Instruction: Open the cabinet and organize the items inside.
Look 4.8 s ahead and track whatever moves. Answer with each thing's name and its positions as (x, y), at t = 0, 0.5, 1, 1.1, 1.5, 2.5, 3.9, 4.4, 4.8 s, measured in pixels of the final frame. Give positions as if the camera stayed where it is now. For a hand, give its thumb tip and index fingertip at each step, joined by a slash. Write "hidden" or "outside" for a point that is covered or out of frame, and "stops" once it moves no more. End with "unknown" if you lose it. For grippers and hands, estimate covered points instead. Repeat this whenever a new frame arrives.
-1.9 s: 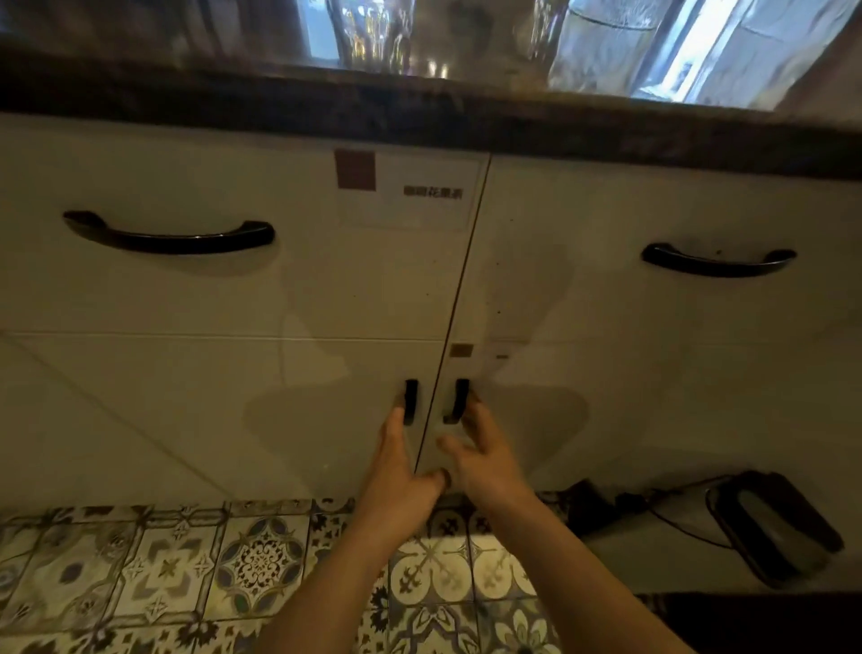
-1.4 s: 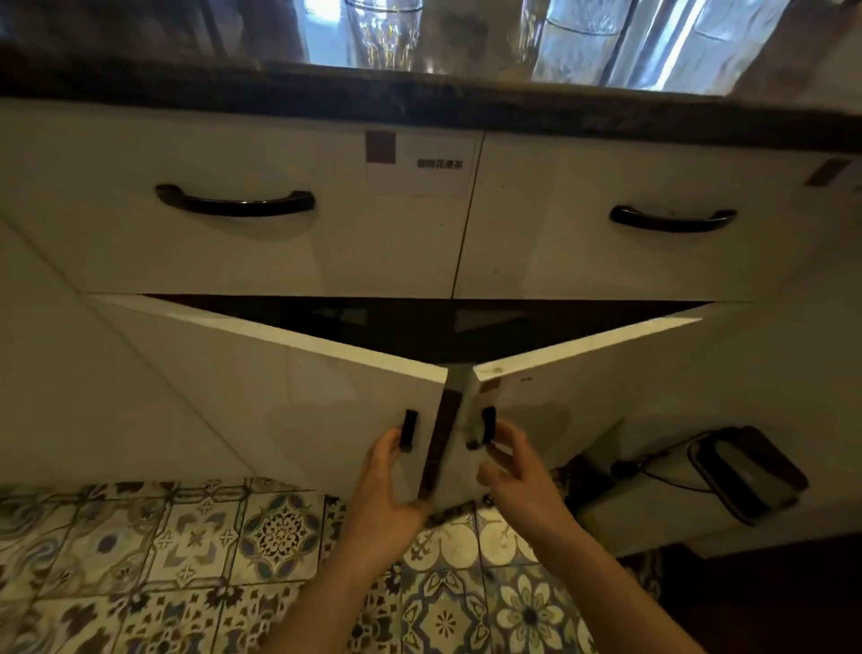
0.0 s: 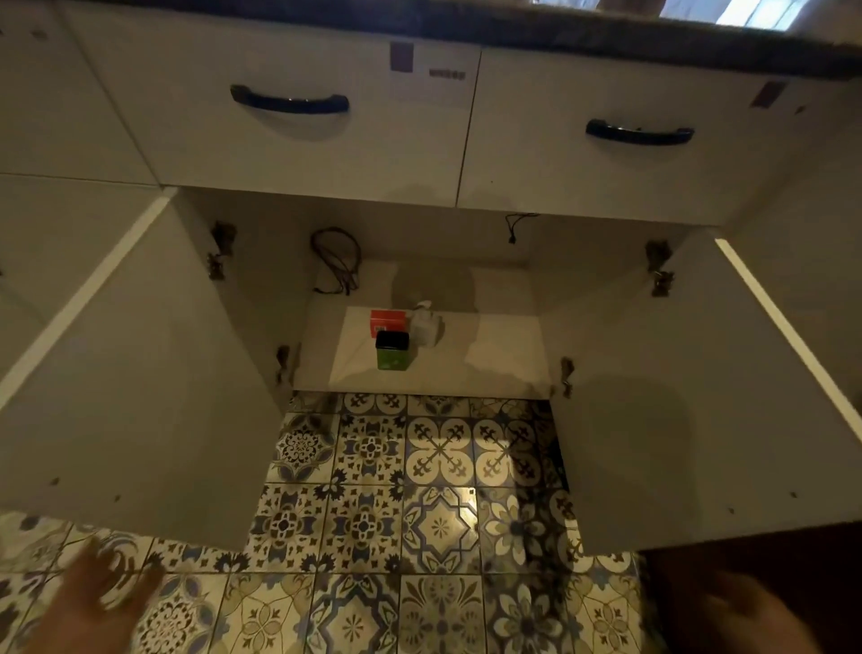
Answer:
small white-capped bottle: hidden hidden hidden hidden hidden (404, 298) (384, 286) (320, 301) (309, 302)
left hand: (169, 591)/(127, 561) (430, 465)/(406, 405) (419, 413)/(395, 353) (412, 411)/(389, 352) (406, 385)/(387, 340) (389, 340)/(390, 309) unknown
right hand: (725, 605)/(746, 592) (461, 449)/(475, 411) (445, 402)/(465, 363) (438, 392)/(459, 353) (437, 368)/(452, 339) (427, 329)/(442, 312) (388, 286)/(380, 275) (324, 303)/(316, 294) (314, 306)/(310, 297)

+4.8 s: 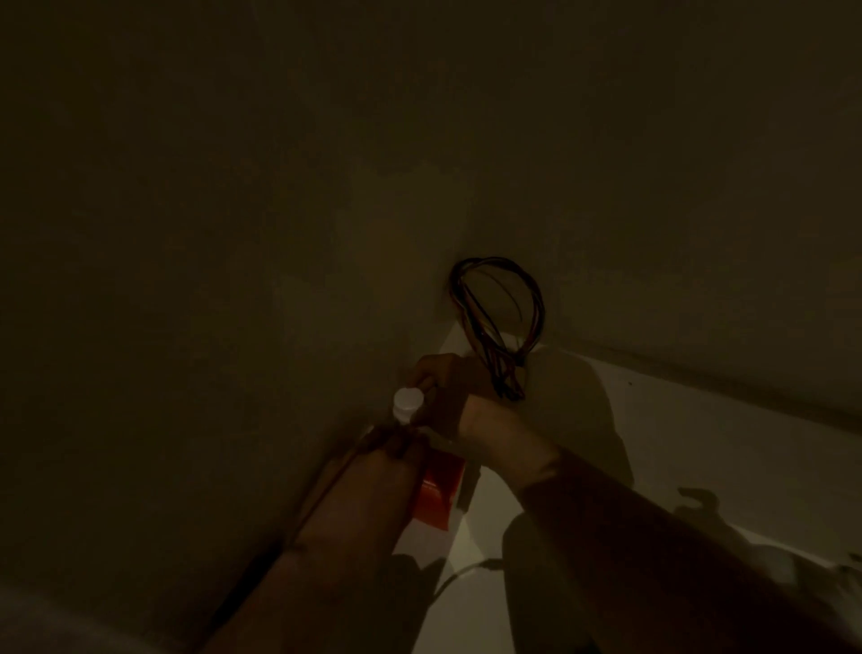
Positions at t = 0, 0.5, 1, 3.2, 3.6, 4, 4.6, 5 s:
red cardboard box: hidden (442, 486) (420, 467) stops
green tin with black lid: outside outside outside (378, 616) (388, 628) (337, 607) stops
white pump bottle: (800, 618) (800, 618) (800, 618) (374, 494) (379, 500) stops
right hand: (418, 420)/(414, 392) (462, 412)/(452, 378) outside/(812, 457) (396, 535)/(389, 457) (448, 510)/(453, 469) (683, 601)/(688, 529) outside unknown

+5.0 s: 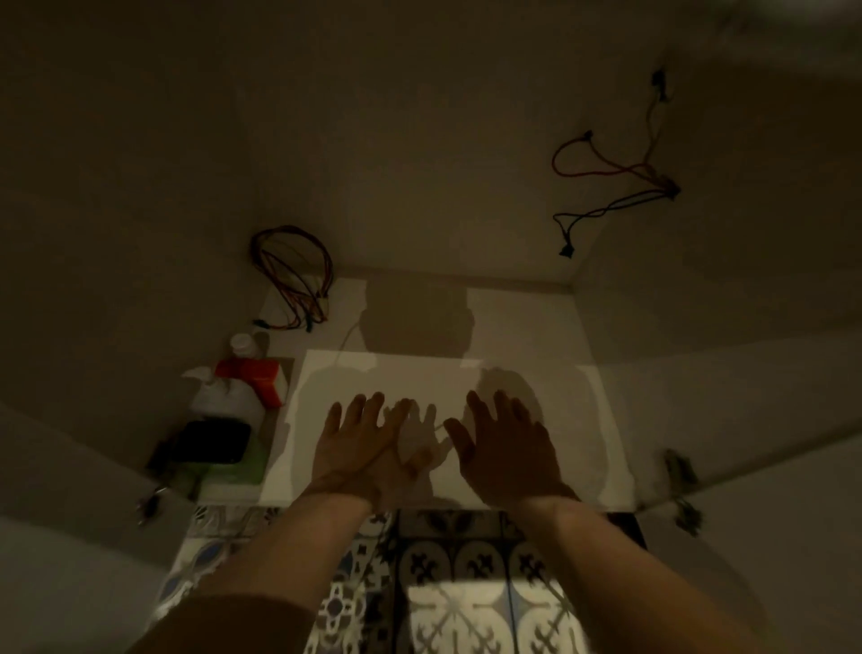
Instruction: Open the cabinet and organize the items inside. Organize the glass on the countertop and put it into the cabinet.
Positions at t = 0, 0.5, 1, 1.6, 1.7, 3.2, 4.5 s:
left hand: (430, 446)/(406, 392) (677, 506)/(473, 326) unknown
right hand: (452, 420)/(472, 389) (774, 386)/(704, 355) unknown

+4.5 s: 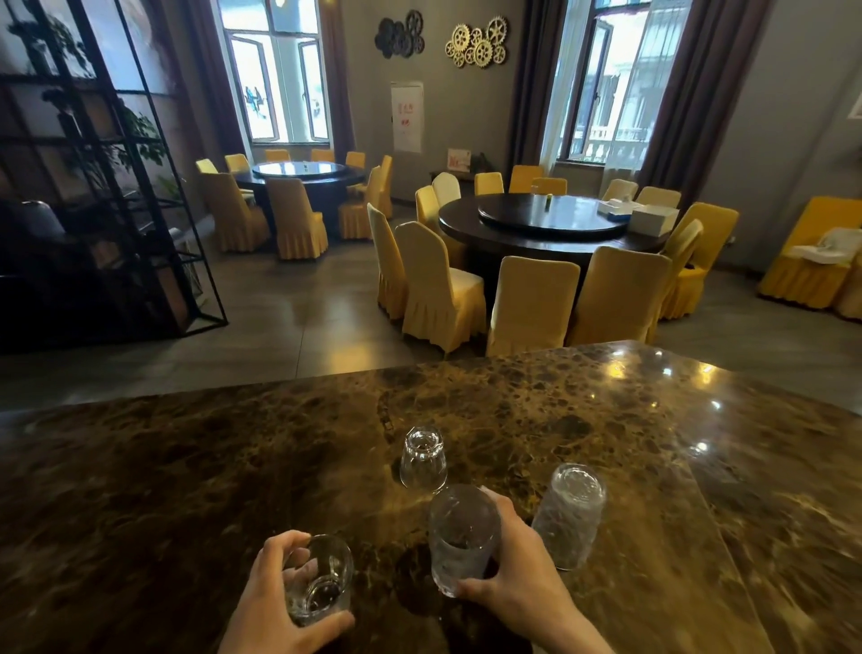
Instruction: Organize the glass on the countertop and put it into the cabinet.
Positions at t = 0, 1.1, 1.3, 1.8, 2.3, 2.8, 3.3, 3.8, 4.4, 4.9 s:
short clear glass: (423, 458) (432, 464) (438, 436) (456, 416) (457, 438) (452, 451) (453, 448) (449, 447) (438, 450) (410, 444)
tall textured glass: (568, 515) (564, 512) (551, 498) (577, 471) (589, 501) (591, 514) (590, 513) (572, 511) stops
left hand: (364, 637)/(316, 538) (422, 479)/(446, 425) (450, 463)/(435, 414) (474, 425)/(440, 383) (472, 463)/(442, 415) (468, 474)/(437, 427) (469, 479)/(429, 416) (379, 530)/(353, 469) (347, 593)/(351, 509) (346, 591)/(349, 509)
right hand: (444, 594)/(470, 489) (550, 513)/(545, 486) (553, 483)/(547, 458) (545, 504)/(573, 448) (559, 550)/(579, 480) (561, 567)/(582, 496) (563, 580)/(581, 491) (539, 405)/(541, 385) (439, 472)/(425, 419) (408, 462)/(400, 410)

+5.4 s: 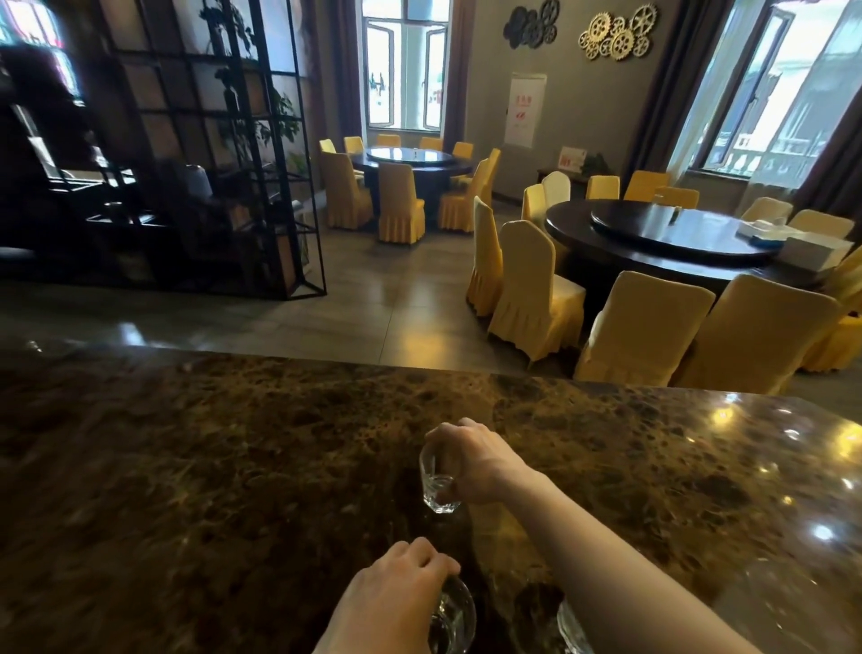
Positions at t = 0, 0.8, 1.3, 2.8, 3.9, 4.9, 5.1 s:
tall textured glass: (576, 627) (576, 627) (576, 627) (584, 652) (560, 615) stops
tall textured glass: (774, 610) (774, 610) (774, 610) (535, 475) (525, 471) (535, 476) (535, 476)
left hand: (444, 612)/(472, 548) outside/(474, 534) outside/(659, 525) (623, 629)/(645, 579) outside/(613, 559) (652, 651)/(608, 523) (587, 597)/(532, 482)
right hand: (437, 492)/(428, 430) (444, 488)/(439, 424) (755, 600)/(741, 498) (520, 479)/(524, 410) (512, 478)/(518, 412) (532, 466)/(541, 410) (569, 464)/(575, 424)

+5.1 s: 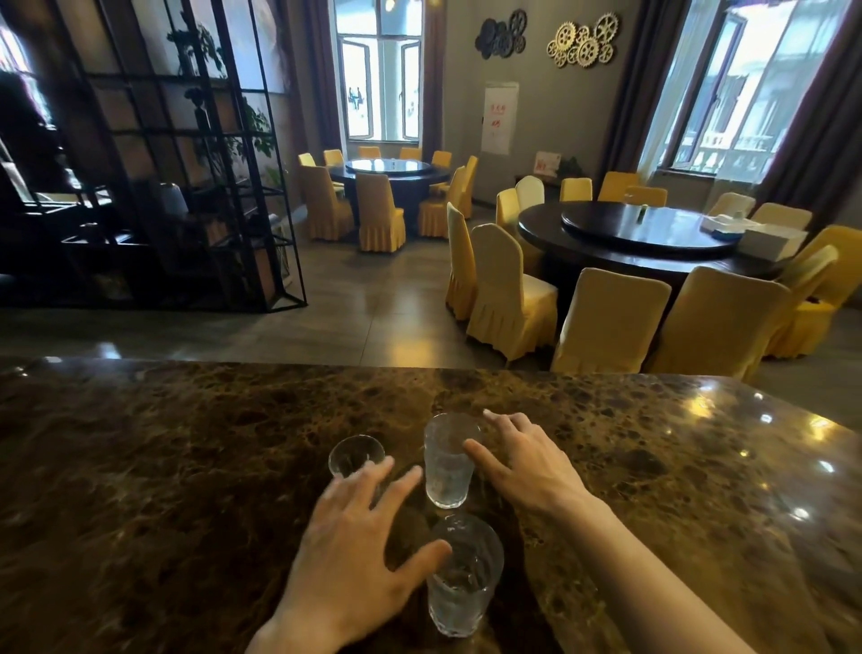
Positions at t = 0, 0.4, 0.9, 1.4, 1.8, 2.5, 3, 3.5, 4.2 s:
short clear glass: (337, 590) (337, 590) (337, 590) (343, 589) (360, 586) (245, 631) outside outside outside
short clear glass: (356, 460) (356, 460) (356, 460) (347, 472) (349, 473) (324, 536) outside outside outside
left hand: (447, 547)/(417, 453) (363, 533)/(344, 470) (340, 600)/(332, 492) (322, 576)/(356, 514) (347, 580)/(378, 523) outside/(269, 558) outside outside outside
right hand: (467, 439)/(484, 405) (507, 465)/(524, 441) (405, 426)/(426, 381) (351, 486)/(328, 431) (353, 487)/(331, 437) (317, 574)/(311, 480) outside outside outside

